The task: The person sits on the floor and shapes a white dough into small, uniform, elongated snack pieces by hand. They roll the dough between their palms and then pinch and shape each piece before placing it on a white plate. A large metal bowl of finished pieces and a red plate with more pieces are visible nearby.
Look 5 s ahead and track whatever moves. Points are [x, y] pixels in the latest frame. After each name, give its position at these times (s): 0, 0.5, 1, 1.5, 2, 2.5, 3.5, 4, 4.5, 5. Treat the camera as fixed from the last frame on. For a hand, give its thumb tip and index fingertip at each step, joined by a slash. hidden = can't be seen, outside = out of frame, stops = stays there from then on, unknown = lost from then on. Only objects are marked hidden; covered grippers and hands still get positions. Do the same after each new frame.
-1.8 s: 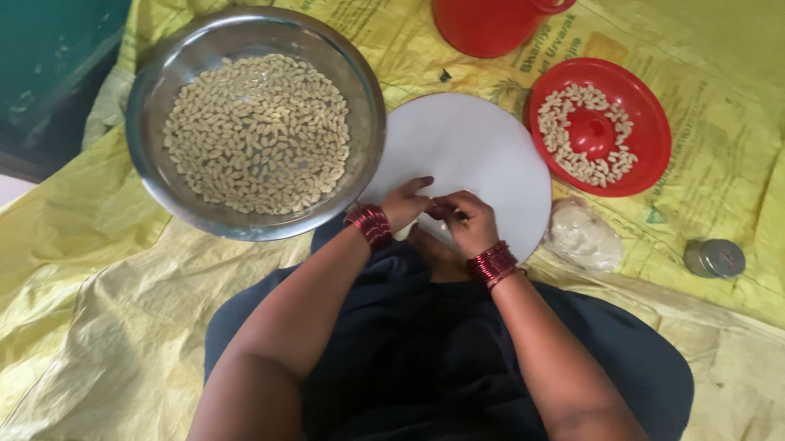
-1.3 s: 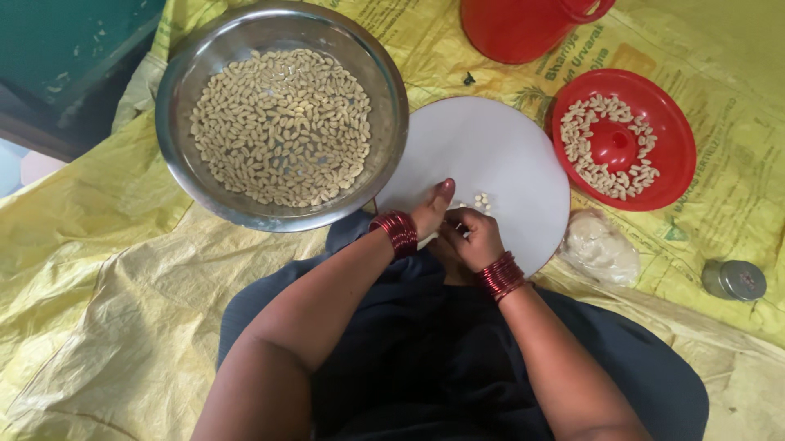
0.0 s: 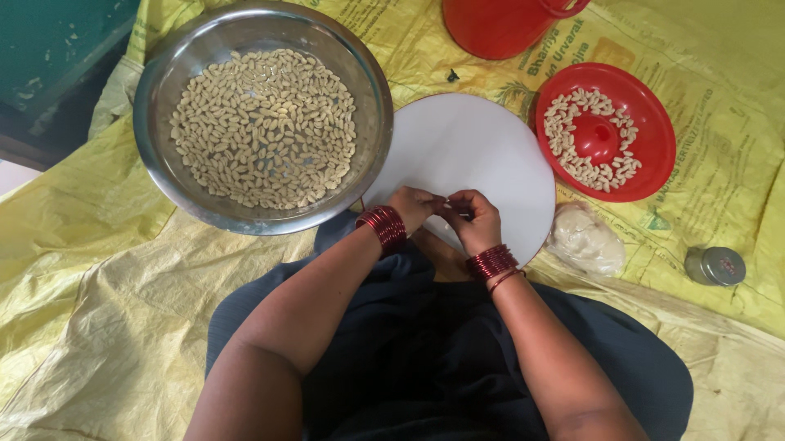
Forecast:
white dough strip: [439, 202] [436, 201] [437, 202] [412, 232] [410, 228] [407, 230] hidden hidden [434, 200] [434, 206]
right hand: [443, 210]/[449, 202] [446, 208]/[448, 203] [442, 209]/[442, 199] [446, 207]/[447, 204] [443, 204]/[440, 190] [437, 210]/[443, 191] [446, 209]/[447, 201] [515, 184]/[499, 193] [472, 197]/[478, 193] [470, 204]/[469, 200]

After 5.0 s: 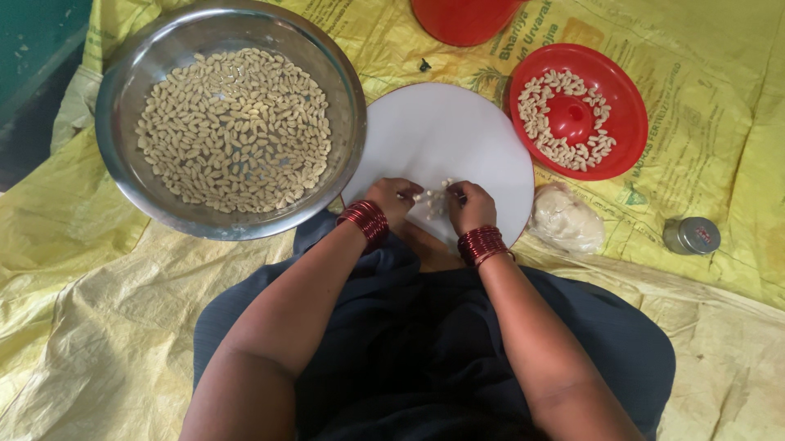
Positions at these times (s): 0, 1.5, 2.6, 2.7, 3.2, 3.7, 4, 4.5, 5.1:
left hand: [411, 200]/[420, 192] [418, 193]/[408, 195] [412, 182]/[417, 177] [416, 181]/[412, 182] [413, 190]/[414, 173] [405, 204]/[412, 192] [414, 196]/[405, 185] [412, 191]/[414, 181] [425, 210]/[412, 208]
right hand: [451, 193]/[450, 189] [432, 200]/[439, 175] [472, 178]/[473, 173] [472, 177]/[473, 173] [472, 176]/[471, 169] [466, 179]/[464, 173] [465, 182]/[462, 175] [461, 182]/[457, 176] [460, 183]/[456, 178]

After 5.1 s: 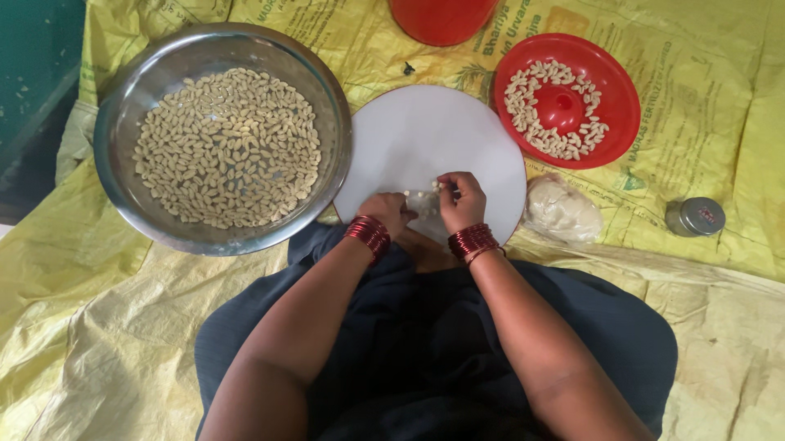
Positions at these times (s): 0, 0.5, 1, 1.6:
white dough strip: [406, 195] [399, 214] [403, 233] [379, 231]
left hand: [415, 213]/[403, 211] [390, 167]/[400, 166] [411, 174]/[423, 196] [403, 181]/[406, 188]
right hand: [446, 183]/[442, 179] [416, 201]/[412, 189] [421, 194]/[421, 195] [418, 189]/[419, 179]

